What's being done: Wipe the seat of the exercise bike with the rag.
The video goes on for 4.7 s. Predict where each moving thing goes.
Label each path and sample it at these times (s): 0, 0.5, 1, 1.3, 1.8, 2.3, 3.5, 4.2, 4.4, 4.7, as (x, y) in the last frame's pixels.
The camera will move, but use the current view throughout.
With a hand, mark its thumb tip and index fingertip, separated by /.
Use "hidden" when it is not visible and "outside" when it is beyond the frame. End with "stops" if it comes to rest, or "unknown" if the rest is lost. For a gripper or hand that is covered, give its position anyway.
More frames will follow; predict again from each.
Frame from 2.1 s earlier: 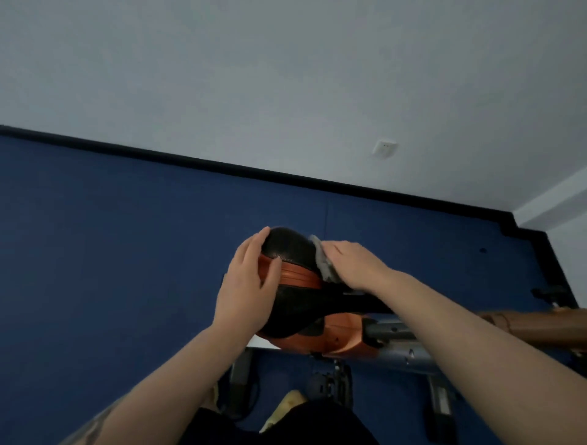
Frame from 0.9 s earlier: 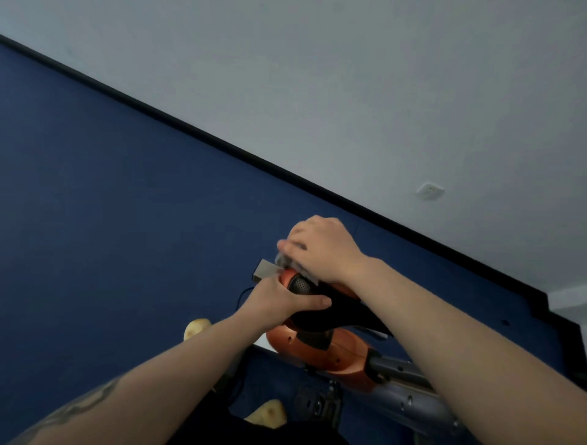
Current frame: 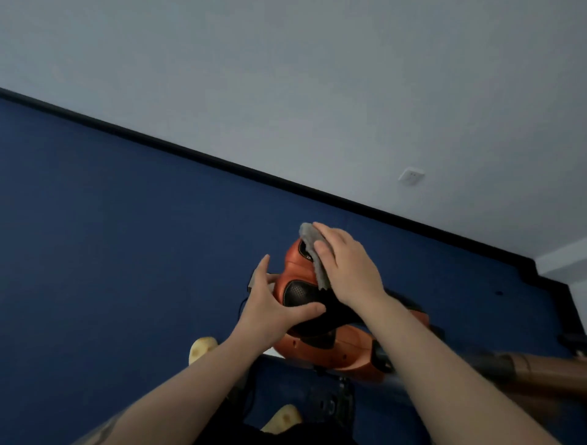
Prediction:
gray cleaning rag: (316, 250) (328, 247) (317, 244) (361, 272) (346, 251) (370, 276) (377, 300) (357, 300) (342, 302) (346, 302)
left hand: (325, 311)/(273, 254) (322, 315)/(299, 235) (295, 300)/(316, 236) (322, 231)/(335, 231) (334, 233)/(344, 245) (340, 239)/(343, 245) (345, 254)/(357, 260) (336, 250)/(352, 254) stops
right hand: (319, 240)/(315, 223) (332, 230)/(328, 229) (313, 245)/(321, 225) (365, 267)/(368, 268) (357, 246)/(354, 259) (382, 264)/(376, 279) (369, 288)/(414, 308) (350, 290)/(387, 324) (335, 291)/(372, 319) (336, 289)/(372, 322)

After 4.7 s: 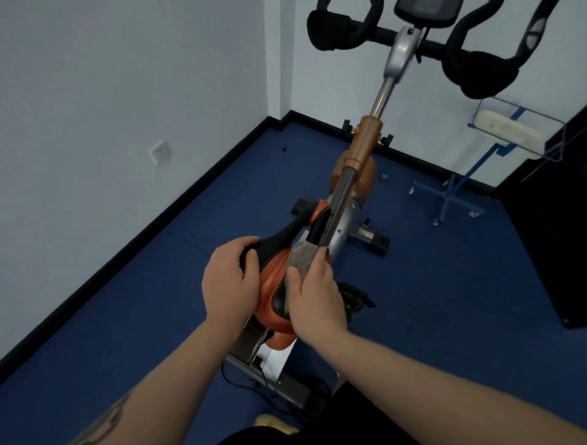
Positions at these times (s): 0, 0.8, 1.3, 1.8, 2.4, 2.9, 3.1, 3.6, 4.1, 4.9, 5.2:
gray cleaning rag: (303, 260) (298, 232) (300, 228) (272, 246) (226, 280) (238, 287) (220, 297) (226, 293) (214, 288) (248, 271) (226, 283)
left hand: (251, 250)/(258, 238) (240, 253)/(246, 241) (252, 260)/(229, 245) (302, 280)/(231, 280) (311, 290)/(248, 292) (313, 288)/(262, 292) (311, 287)/(267, 294) (311, 287)/(270, 290) (307, 288)/(284, 288) (312, 287)/(249, 287) (315, 289)/(223, 287)
right hand: (291, 264)/(323, 244) (299, 230)/(281, 220) (298, 213)/(298, 218) (271, 240)/(244, 235) (215, 273)/(199, 279) (256, 301)/(225, 311) (210, 300)/(221, 297) (253, 326)/(244, 325) (200, 288)/(215, 292) (263, 283)/(232, 282) (208, 273)/(203, 281)

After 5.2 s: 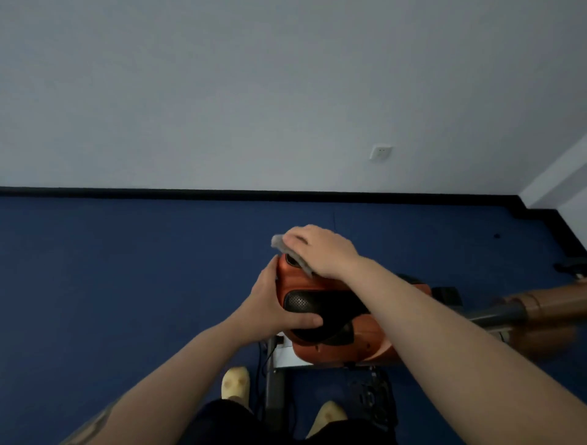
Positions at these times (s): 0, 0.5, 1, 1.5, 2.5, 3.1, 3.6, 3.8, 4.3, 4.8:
gray cleaning rag: (291, 252) (307, 253) (349, 260) (336, 283) (348, 295) (361, 291) (422, 275) (384, 268) (384, 266) (370, 267)
left hand: (322, 323)/(286, 252) (305, 320)/(298, 241) (315, 249)/(334, 243) (314, 253)/(336, 244) (312, 251)/(335, 244) (346, 252)/(343, 254) (345, 252)/(344, 256) (343, 249)/(344, 254) (334, 240)/(336, 250) (330, 236)/(330, 246)
right hand: (287, 233)/(284, 237) (307, 239)/(305, 233) (344, 262)/(354, 244) (320, 282)/(354, 271) (334, 289)/(379, 309) (347, 286)/(392, 305) (420, 271)/(442, 279) (354, 258)/(359, 260) (389, 259)/(388, 267) (358, 260)/(361, 268)

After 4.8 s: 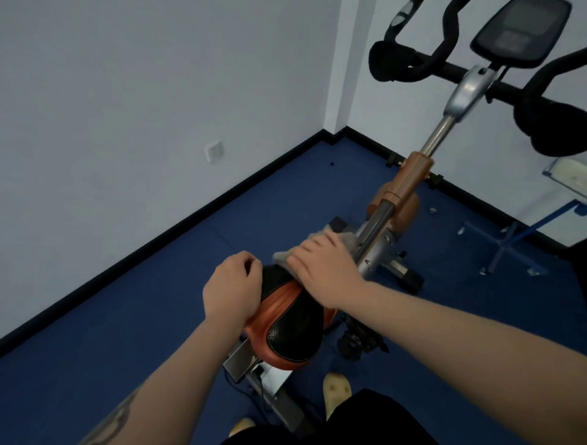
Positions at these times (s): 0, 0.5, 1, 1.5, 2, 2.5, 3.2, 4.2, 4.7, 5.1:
gray cleaning rag: (303, 255) (297, 261) (312, 264) (265, 280) (227, 296) (240, 329) (254, 291) (285, 263) (302, 257) (305, 269)
left hand: (253, 257)/(258, 265) (245, 259)/(252, 266) (271, 294)/(225, 278) (311, 326)/(255, 314) (303, 329)/(273, 312) (303, 327)/(276, 310) (308, 330)/(213, 311) (263, 319)/(238, 279) (278, 268)/(286, 262) (270, 268)/(286, 261)
right hand: (292, 258)/(295, 261) (300, 252)/(297, 255) (308, 250)/(297, 251) (252, 283)/(229, 275) (219, 293)/(210, 295) (234, 342)/(233, 337) (259, 297)/(230, 285) (289, 258)/(289, 254) (295, 274)/(289, 251) (292, 288)/(302, 254)

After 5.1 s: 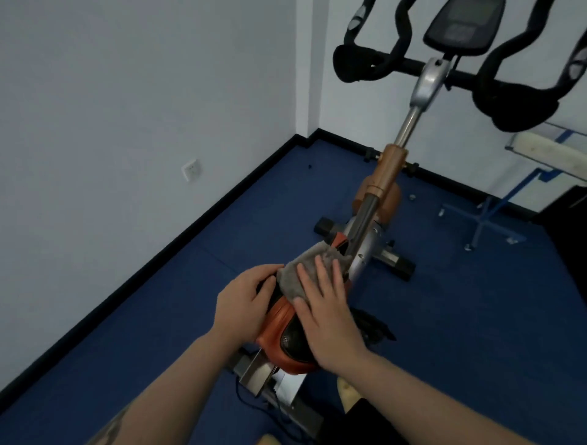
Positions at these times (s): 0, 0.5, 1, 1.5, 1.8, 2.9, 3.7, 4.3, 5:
gray cleaning rag: (307, 271) (307, 301) (309, 299) (296, 335) (314, 300) (312, 248) (296, 273) (245, 312) (245, 296)
left hand: (272, 276)/(287, 267) (269, 274)/(283, 266) (261, 278)/(275, 269) (262, 278)/(276, 269) (262, 279)/(276, 269) (241, 280)/(254, 274) (320, 317)/(231, 308) (329, 328)/(237, 316) (324, 327)/(281, 317)
right hand: (298, 291)/(302, 257) (298, 284)/(318, 257) (304, 288)/(345, 274) (281, 330)/(330, 297) (309, 289)/(347, 278) (313, 223)/(316, 239) (276, 257)/(280, 266) (226, 323)/(221, 316) (236, 362)/(260, 346)

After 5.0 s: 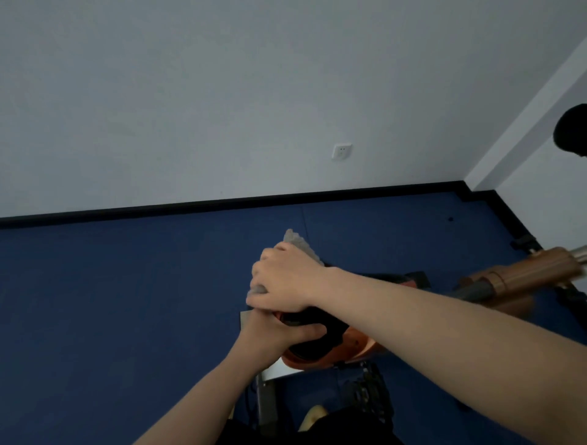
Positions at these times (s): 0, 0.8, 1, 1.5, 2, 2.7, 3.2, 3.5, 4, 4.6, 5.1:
gray cleaning rag: (290, 254) (291, 265) (286, 269) (322, 275) (346, 286) (320, 304) (306, 322) (330, 309) (359, 300) (362, 276) (325, 272)
left hand: (325, 333)/(303, 296) (326, 336)/(299, 300) (323, 335)/(293, 293) (319, 333)/(283, 243) (283, 332)/(310, 246) (303, 273)/(326, 259) (328, 262)/(343, 259) (328, 262)/(342, 260) (342, 255)/(319, 274) (309, 224)/(314, 245) (302, 254)/(302, 244)
right hand: (247, 291)/(270, 298) (276, 246)/(273, 252) (270, 257)/(270, 252) (315, 261)/(315, 251) (322, 280)/(344, 252) (304, 293)/(354, 298) (296, 311)/(346, 330) (321, 293)/(363, 314) (361, 288)/(392, 307) (369, 262)/(369, 267) (317, 257)/(315, 256)

